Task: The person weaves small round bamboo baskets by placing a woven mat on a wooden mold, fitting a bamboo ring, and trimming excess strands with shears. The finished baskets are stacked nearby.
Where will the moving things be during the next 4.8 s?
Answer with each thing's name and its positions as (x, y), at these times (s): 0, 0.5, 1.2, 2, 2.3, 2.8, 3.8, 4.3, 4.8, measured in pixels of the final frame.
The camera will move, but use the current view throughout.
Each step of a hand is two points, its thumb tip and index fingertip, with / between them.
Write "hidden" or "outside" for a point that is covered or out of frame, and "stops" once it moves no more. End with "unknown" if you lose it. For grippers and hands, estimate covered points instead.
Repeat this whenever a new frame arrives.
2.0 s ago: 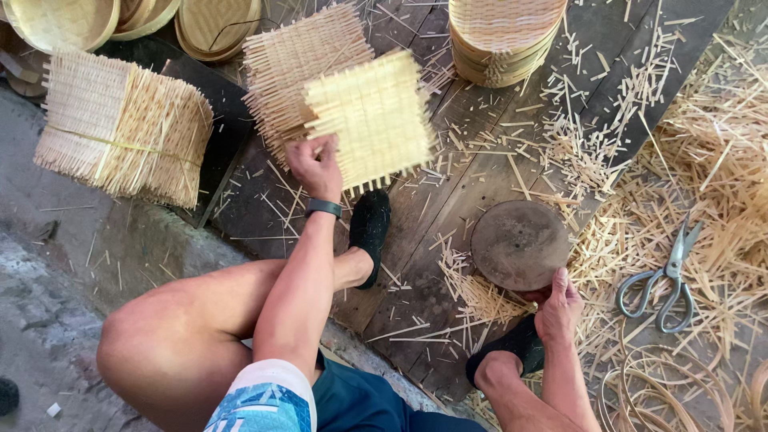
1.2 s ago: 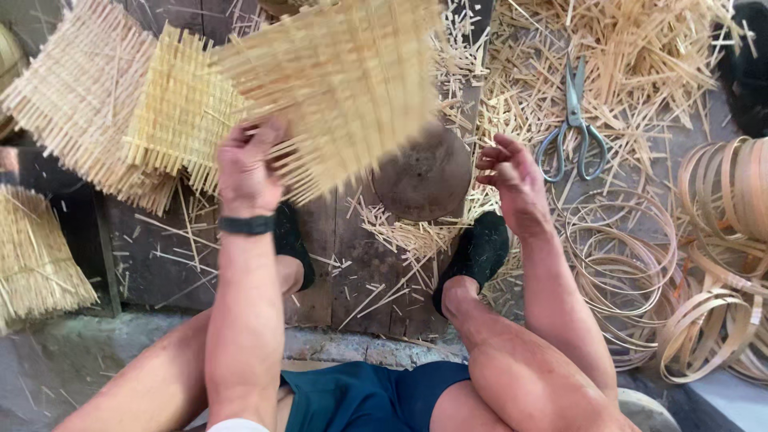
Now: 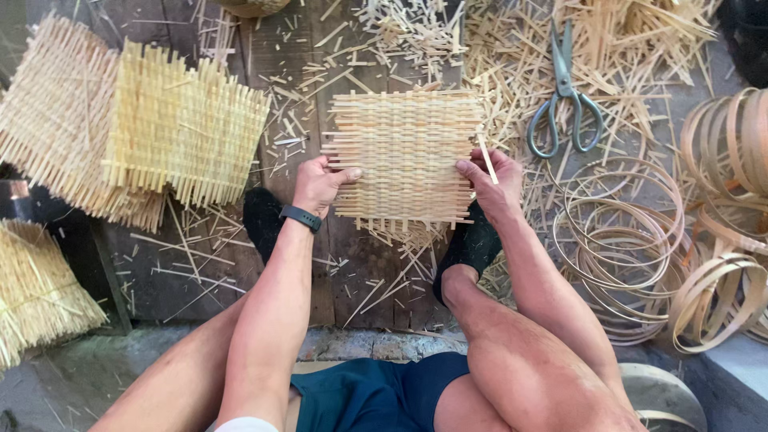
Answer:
woven bamboo mat (basket body): (404, 158) (393, 156) (404, 157) (389, 151) (398, 149) (403, 151) (418, 127) (442, 108) (442, 108)
thin bamboo ring: hidden hidden hidden hidden hidden hidden (665, 214) (537, 292) (538, 343)
left hand: (357, 172)/(353, 159) (353, 171)/(347, 157) (347, 178)/(344, 160) (420, 207)/(404, 178) (426, 216)/(416, 183) (425, 207)/(418, 177) (452, 178)/(441, 142) (451, 185)/(472, 165) (464, 92)/(462, 235)
right hand: (460, 163)/(469, 154) (457, 169)/(466, 151) (458, 170)/(468, 154) (484, 179)/(501, 163) (476, 174)/(477, 171) (460, 164)/(462, 159) (648, 212)/(648, 211) (558, 362)/(605, 338) (494, 258)/(491, 240)

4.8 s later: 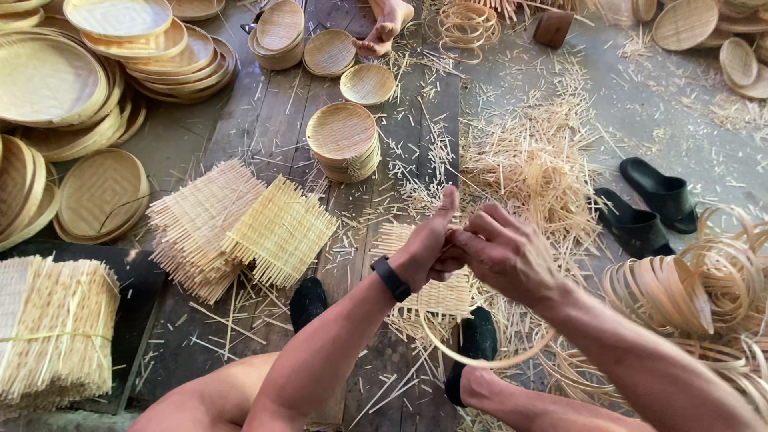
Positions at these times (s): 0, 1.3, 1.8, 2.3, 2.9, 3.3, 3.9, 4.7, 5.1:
woven bamboo mat (basket body): (426, 278) (426, 278) (426, 278) (426, 278) (426, 278) (426, 278) (426, 278) (435, 210) (435, 219)
thin bamboo ring: (486, 300) (460, 242) (444, 240) (426, 255) (418, 266) (421, 259) (422, 263) (421, 274) (425, 273)
left hand: (446, 186)/(447, 243) (415, 187)/(411, 197) (411, 190)/(405, 207) (380, 231)/(380, 230) (385, 262)/(382, 257) (386, 257)/(383, 254) (384, 262)/(380, 256) (398, 243)/(403, 237) (412, 241)/(417, 238)
right hand: (460, 250)/(458, 243) (515, 200)/(529, 233) (507, 200)/(514, 228) (471, 243)/(477, 239) (456, 268)/(459, 265) (457, 264)/(462, 260) (458, 267)/(462, 264) (409, 294)/(416, 256) (403, 298)/(400, 267)

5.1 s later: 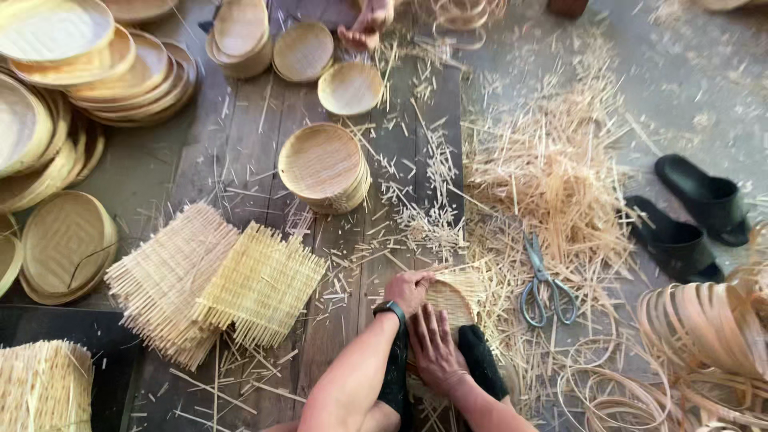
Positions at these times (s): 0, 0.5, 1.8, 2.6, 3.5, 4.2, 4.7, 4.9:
woven bamboo mat (basket body): (446, 314) (441, 305) (420, 318) (432, 339) (428, 327) (434, 329) stops
metal shears: (542, 280) (542, 280) (542, 280) (542, 280) (538, 320) (489, 334) (481, 327) (493, 329)
thin bamboo ring: (442, 319) (439, 311) (420, 316) hidden hidden hidden hidden hidden
left hand: (425, 278)/(431, 274) (430, 269)/(431, 268) (420, 267)/(417, 273) (431, 372)/(424, 344) (439, 351)/(435, 302) (453, 353)/(432, 303) (446, 368)/(451, 313) (439, 373)/(452, 321)
right hand: (417, 351)/(412, 317) (406, 348)/(408, 315) (432, 270)/(434, 279) (522, 344)/(533, 344) (543, 352)/(556, 329) (494, 361)/(514, 349) (498, 348)/(516, 335) (500, 342)/(513, 343)

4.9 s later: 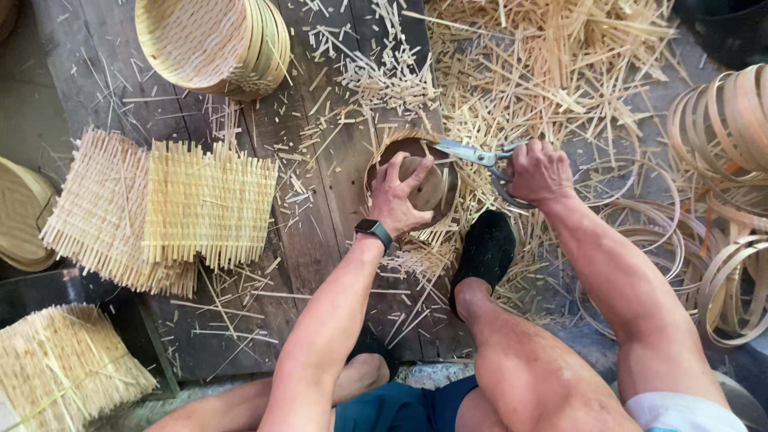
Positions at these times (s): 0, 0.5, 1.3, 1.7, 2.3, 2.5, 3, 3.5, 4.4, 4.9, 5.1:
round wooden mold: (413, 184) (407, 185) (408, 195) (409, 190) (410, 190) (407, 192) (403, 193) (407, 198) (405, 200) (421, 202) (423, 209)
metal shears: (486, 158) (481, 159) (470, 161) (479, 159) (459, 159) (473, 158) (469, 158) (455, 158) (461, 162) (549, 119) (549, 119)
left hand: (428, 218)/(432, 163) (442, 209)/(408, 153) (436, 216)/(411, 163) (431, 217)/(418, 164) (430, 215)/(427, 168) (422, 223)/(432, 178) (429, 212)/(407, 163) (425, 219)/(431, 173) (407, 236)/(437, 188) (409, 155)/(395, 139) (422, 159)/(410, 160)
right hand: (501, 166)/(518, 161) (493, 175)/(517, 155) (490, 173)/(511, 157) (491, 165)/(515, 155) (483, 170)/(504, 154) (491, 168)/(509, 154) (484, 171)/(505, 152) (474, 174)/(496, 145) (481, 176)/(500, 158) (492, 174)/(505, 165) (455, 191)/(457, 192)

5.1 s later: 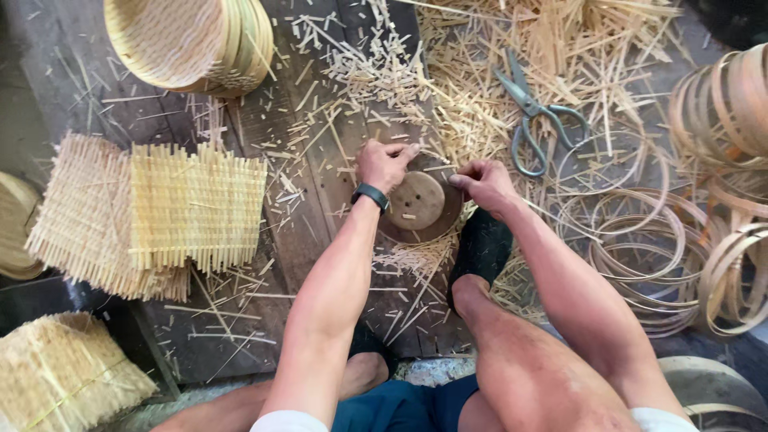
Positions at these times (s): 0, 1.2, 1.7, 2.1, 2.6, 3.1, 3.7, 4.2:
woven bamboo mat (basket body): hidden hidden hidden hidden (396, 169) (354, 166) outside outside
round wooden mold: (418, 198) (402, 164) (402, 159) (400, 162) (465, 164) (510, 132) (505, 129) (502, 131)
left hand: (414, 147)/(403, 148) (378, 194)/(384, 192) (394, 195)/(391, 190) (372, 186)/(365, 171) (351, 145)/(371, 155) (413, 168)/(397, 148) (170, 36)/(173, 14) (182, 51)/(188, 28)
right hand: (450, 178)/(453, 179) (447, 186)/(448, 177) (442, 175)/(445, 176) (424, 171)/(441, 132) (478, 163)/(472, 125) (490, 145)/(528, 86) stops

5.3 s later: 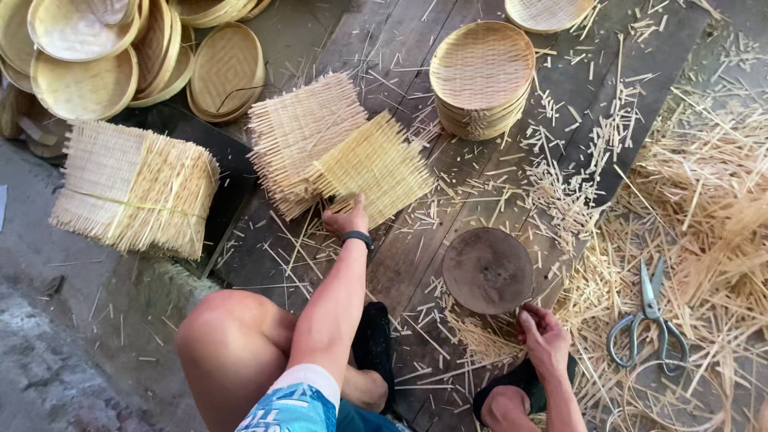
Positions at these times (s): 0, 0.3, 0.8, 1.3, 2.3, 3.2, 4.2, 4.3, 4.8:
yellowish woven bamboo mat: (373, 170) (395, 159) (457, 212) (525, 261) (514, 270) (519, 300) stops
thin bamboo ring: hidden hidden hidden hidden hidden outside (682, 417) (642, 410) (610, 328)
left hand: (357, 194)/(325, 210) (362, 190)/(344, 197) (394, 225)/(393, 222) (451, 254)/(446, 245) (466, 300)/(468, 300) (491, 285)/(488, 287) (653, 305)/(663, 320) (640, 303)/(642, 313) (574, 222)/(589, 235)
right hand: (525, 312)/(526, 305) (526, 310)/(525, 302) (567, 295)/(541, 285) (529, 299)/(535, 294) (526, 292)/(530, 288) (614, 404)/(644, 405) (757, 384)/(754, 360) (729, 379)/(723, 365) outside

